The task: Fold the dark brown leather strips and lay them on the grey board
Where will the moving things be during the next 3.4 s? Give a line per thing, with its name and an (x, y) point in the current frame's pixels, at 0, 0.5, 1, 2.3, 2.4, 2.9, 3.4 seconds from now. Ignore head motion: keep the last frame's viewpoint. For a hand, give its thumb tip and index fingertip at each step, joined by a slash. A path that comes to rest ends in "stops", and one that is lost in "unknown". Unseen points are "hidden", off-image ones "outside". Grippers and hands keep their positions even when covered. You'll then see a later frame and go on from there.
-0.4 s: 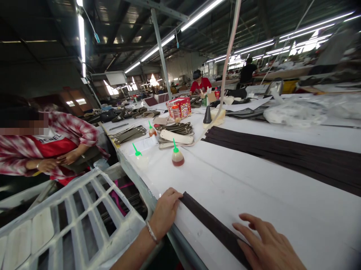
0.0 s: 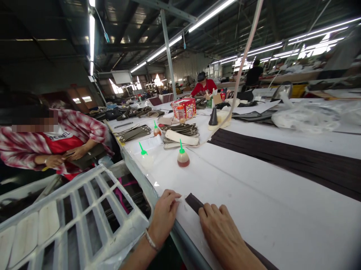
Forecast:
dark brown leather strip: (251, 253) (218, 243) (215, 259) (217, 266) (217, 265) outside outside
left hand: (177, 202)/(185, 197) (185, 213)/(187, 195) (196, 220)/(193, 220) (205, 232)/(195, 215) (210, 240)/(195, 214) (206, 251)/(201, 220) (194, 224)/(189, 211)
right hand: (209, 219)/(202, 221) (205, 225)/(207, 227) (204, 218)/(201, 225) (208, 221)/(210, 232) (208, 219)/(210, 232) (215, 225)/(213, 234) (265, 199)/(267, 216)

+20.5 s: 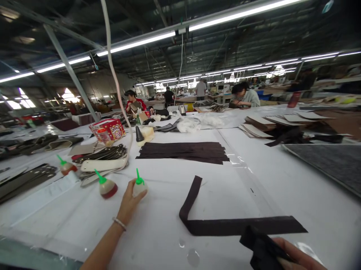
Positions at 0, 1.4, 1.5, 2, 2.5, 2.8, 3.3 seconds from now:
dark brown leather strip: (217, 227) (204, 224) (192, 231) (157, 239) (138, 246) (125, 250) (129, 243)
black cloth: hidden hidden hidden hidden (110, 238) (117, 235) (119, 238)
left hand: (146, 187)/(140, 180) (137, 240)/(141, 221) (152, 258)/(160, 240) (128, 261)/(132, 242) (126, 257)/(129, 239) (123, 258)/(127, 242) (126, 258)/(129, 238)

